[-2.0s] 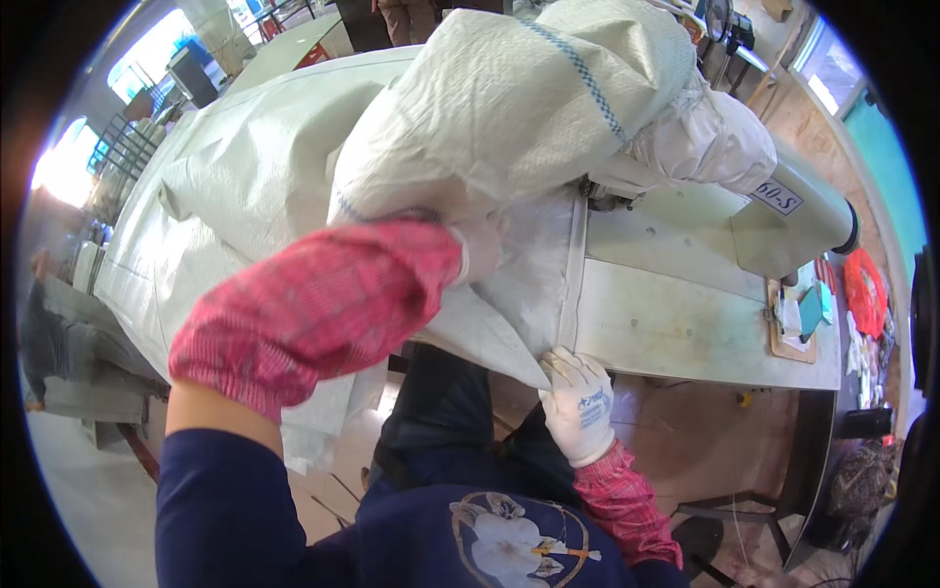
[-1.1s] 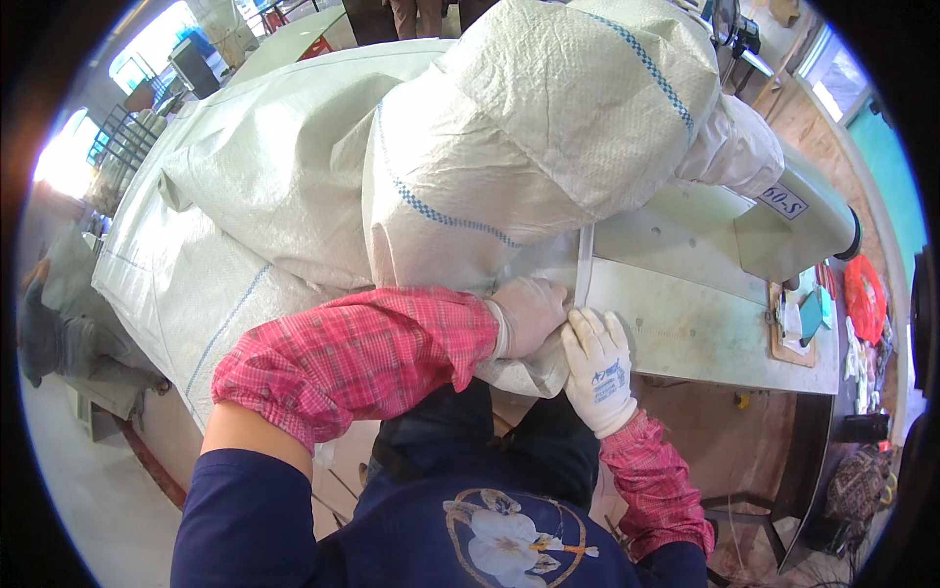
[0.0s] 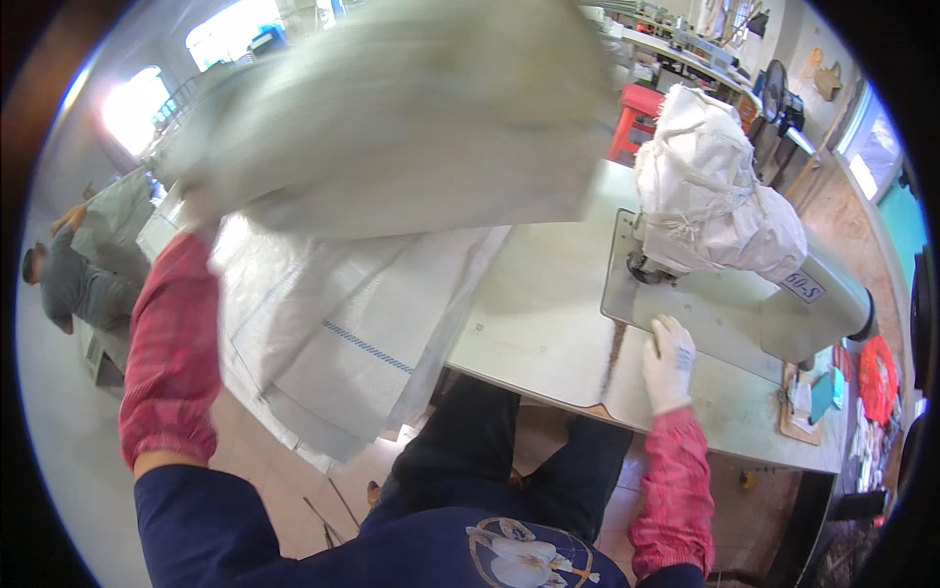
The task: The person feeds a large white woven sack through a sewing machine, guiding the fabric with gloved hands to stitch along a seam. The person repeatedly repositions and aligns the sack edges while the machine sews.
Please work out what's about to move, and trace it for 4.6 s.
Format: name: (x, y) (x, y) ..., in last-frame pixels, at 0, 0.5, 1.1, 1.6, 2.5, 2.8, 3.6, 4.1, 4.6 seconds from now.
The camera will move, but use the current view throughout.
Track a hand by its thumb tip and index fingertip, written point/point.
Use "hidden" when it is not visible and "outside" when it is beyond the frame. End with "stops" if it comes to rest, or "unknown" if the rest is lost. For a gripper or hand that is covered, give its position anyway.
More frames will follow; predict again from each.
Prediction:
white woven sack with blue stripes: (397, 125) (143, 371) hidden hidden hidden hidden hidden hidden hidden
white woven sack with blue stripes: (345, 316) (345, 316) (359, 198) (428, 217) (405, 196) (402, 196) (403, 196) (398, 191) (421, 207)
left hand: (244, 191)/(232, 198) (430, 329)/(407, 305) (421, 229)/(436, 236) (452, 192)/(438, 159) (600, 218)/(602, 196) (607, 224)/(609, 208) (614, 212)/(602, 202) (596, 221)/(592, 216) (612, 252)/(612, 252)
right hand: (653, 340)/(656, 325) (647, 351)/(651, 334) (650, 359)/(657, 338) (539, 351)/(550, 312) (498, 369)/(497, 330) (504, 356)/(502, 317) (566, 284)/(584, 283) (526, 387)/(569, 347) (555, 446)/(592, 403)

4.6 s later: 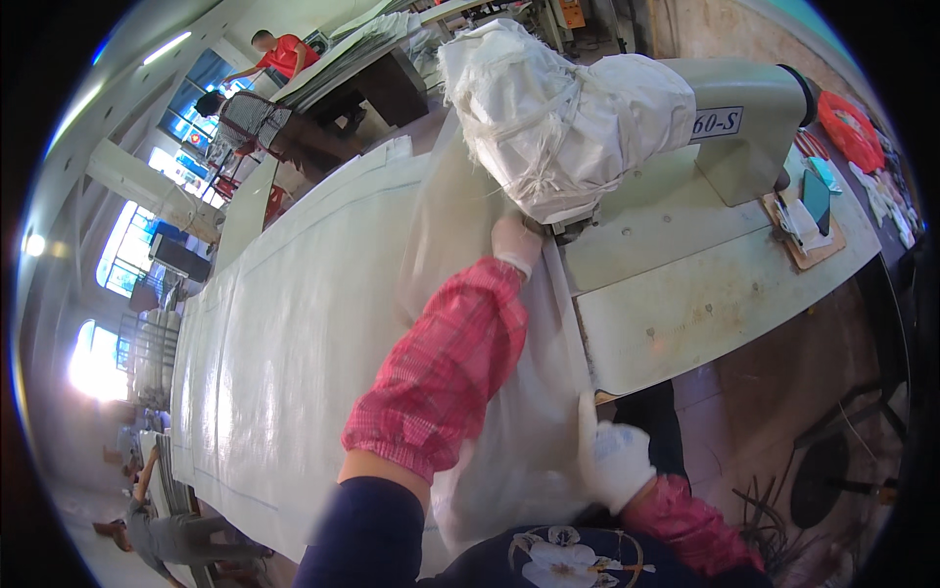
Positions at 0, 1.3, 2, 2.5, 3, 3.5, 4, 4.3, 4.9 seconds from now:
white woven sack with blue stripes: (338, 331) (352, 411) (376, 362) (385, 360) (384, 296) (377, 364) (374, 372) (387, 375) (392, 356)
left hand: (530, 228)/(530, 227) outside (537, 433)/(560, 380) (561, 460)/(583, 421) (434, 339)/(431, 327) outside/(595, 585) (564, 425)/(569, 378) (583, 433)/(581, 384) (545, 418)/(551, 385)
right hand: (588, 446)/(595, 388) (610, 303)/(584, 245) (603, 561)/(594, 555) (594, 454)/(608, 408) (589, 380)/(595, 336) (520, 423)/(506, 405) (625, 468)/(621, 452) (602, 431)/(621, 387) (617, 443)/(627, 389)

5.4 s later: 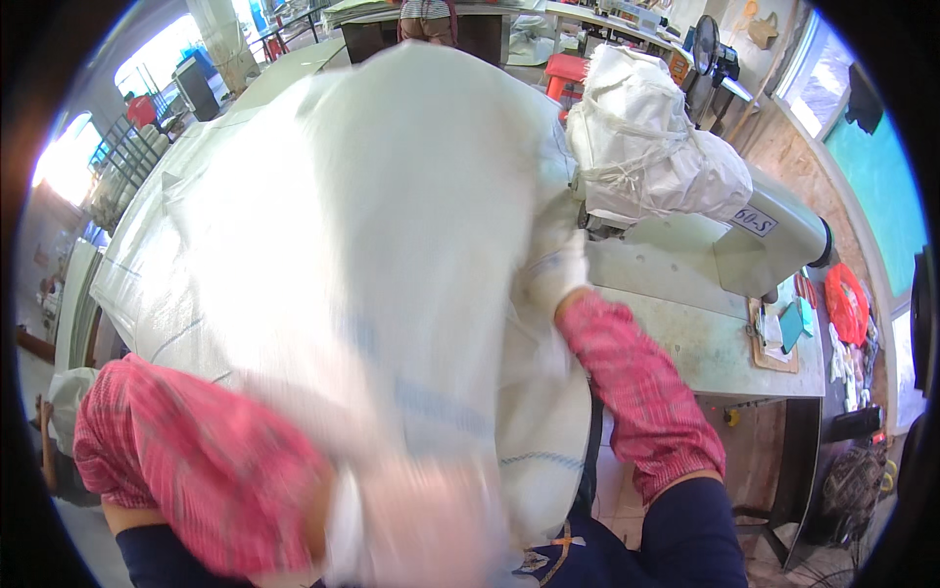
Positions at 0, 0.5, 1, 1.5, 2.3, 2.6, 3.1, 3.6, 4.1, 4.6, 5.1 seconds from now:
white woven sack with blue stripes: (382, 243) (397, 268) (378, 270) (389, 268) (424, 231) (460, 206) (433, 240) (433, 242) (441, 235) (406, 150) (449, 175)
left hand: (439, 529)/(432, 507) (516, 388)/(558, 358) (533, 395)/(554, 359) (523, 418)/(543, 400) (512, 577)/(519, 561) (523, 352)/(554, 329) (524, 394)/(527, 365) (526, 401)/(536, 376) (517, 419)/(523, 414) (462, 207)/(461, 193) (579, 385)/(585, 367)
right hand: (518, 271)/(521, 254) (515, 503)/(505, 490) (552, 404)/(568, 387) (558, 437)/(577, 395) (526, 308)/(528, 289) (495, 468)/(493, 458) (532, 476)/(546, 484) (558, 422)/(572, 389) (553, 433)/(574, 387) (571, 257)/(575, 249) (516, 415)/(512, 381)

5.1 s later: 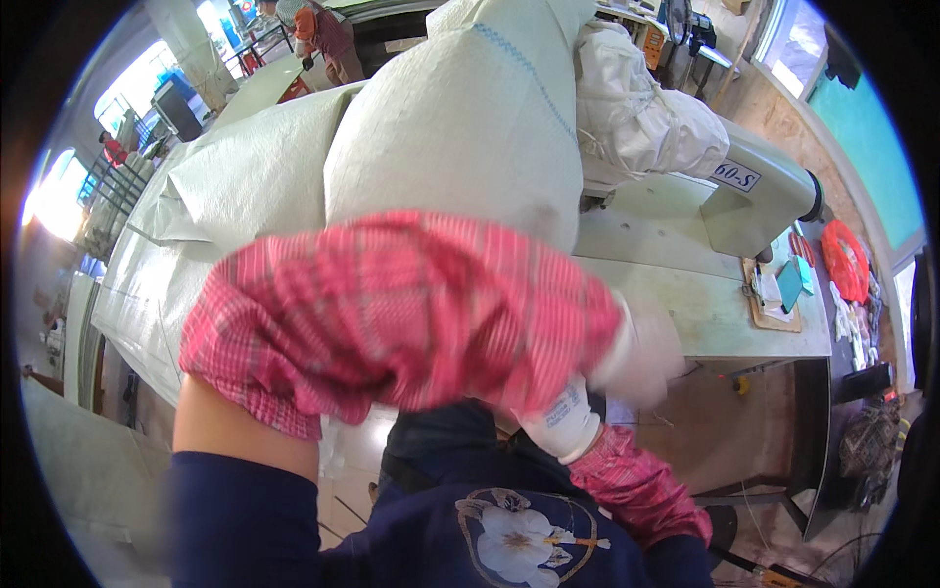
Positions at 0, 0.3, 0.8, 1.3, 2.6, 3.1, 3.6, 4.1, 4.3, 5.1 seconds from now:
white woven sack with blue stripes: (419, 162) (427, 194) (412, 227) (402, 224) (397, 255) (421, 194) (503, 132) (444, 133) (416, 115) (86, 430)
left hand: (568, 357)/(574, 338) (475, 282)/(467, 247) (493, 322)/(507, 289) (505, 321)/(515, 285) (525, 340)/(532, 335) (449, 362)/(466, 334) (418, 344)/(434, 294) (390, 254)/(392, 240) (418, 229)/(408, 212) (259, 433)/(262, 435)
right hand: (509, 394)/(502, 359) (519, 413)/(514, 366) (535, 418)/(526, 373) (537, 310)/(542, 308) (565, 348)/(559, 314) (552, 365)/(547, 340) (545, 389)/(544, 365) (556, 272)/(556, 257) (553, 235)/(553, 231) (588, 283)/(584, 264)

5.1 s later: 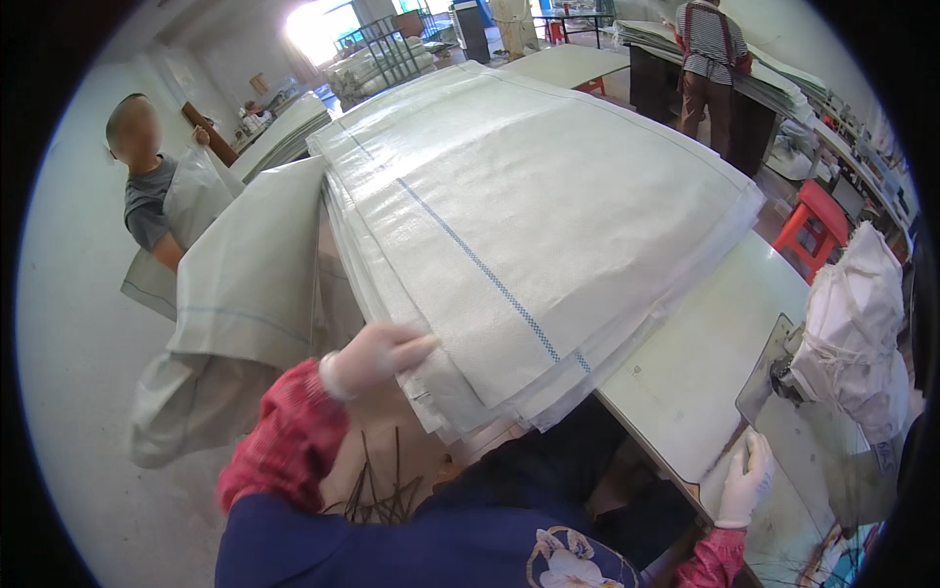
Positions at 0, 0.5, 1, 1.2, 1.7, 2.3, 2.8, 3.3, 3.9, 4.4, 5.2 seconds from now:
white woven sack with blue stripes: (521, 220) (542, 202) (594, 222) (645, 248) (642, 216) (658, 232) (628, 229) (646, 233) (647, 246) (700, 300) hidden
left hand: (419, 359)/(415, 360) (569, 266)/(566, 262) (634, 291)/(635, 308) (641, 321)/(633, 325) (726, 337)/(734, 322) (763, 320)/(769, 301) (770, 325)/(768, 307) (765, 328)/(761, 323) (771, 346)/(771, 337) (658, 310)/(654, 295) outside
right hand: (742, 454)/(751, 437) (739, 473)/(743, 462) (725, 437)/(738, 419) (687, 402)/(711, 379) (637, 404)/(636, 400) (655, 436)/(657, 434) (728, 367)/(739, 379) (666, 448)/(703, 421) (699, 462)/(731, 438) (737, 402)/(737, 379) (676, 481)/(692, 478)

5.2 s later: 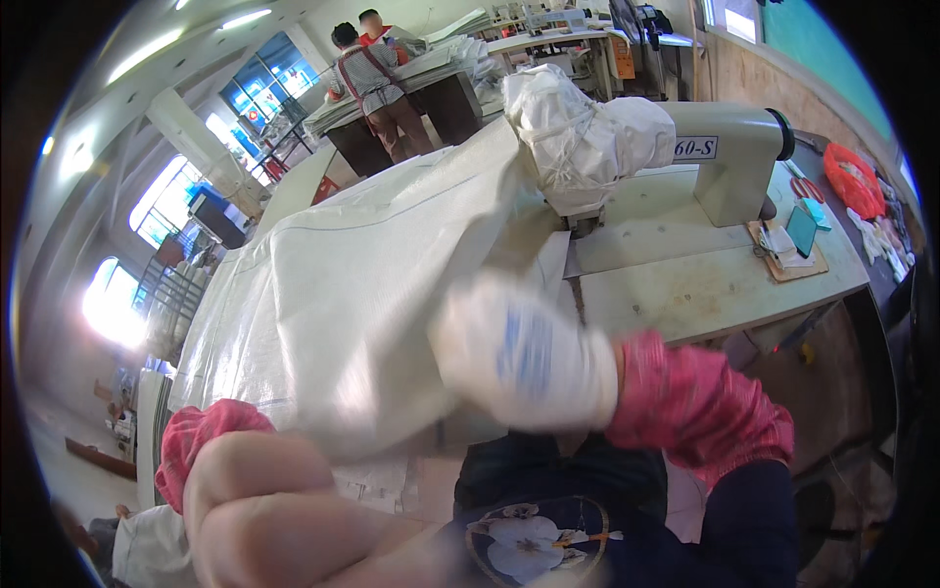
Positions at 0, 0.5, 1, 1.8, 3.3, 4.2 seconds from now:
white woven sack with blue stripes: (367, 287) (408, 284) (418, 308) (426, 310) (421, 319) (413, 251)
left hand: (470, 561)/(471, 541) (404, 395)/(412, 390) (525, 392)/(543, 348) (562, 402)/(585, 375) (575, 388)/(584, 350) (439, 284)/(432, 269)
right hand: (472, 361)/(479, 348) (506, 477)/(489, 471) (593, 483)/(589, 489) (589, 431)/(602, 387) (598, 385)/(618, 358) (574, 284)/(582, 269)

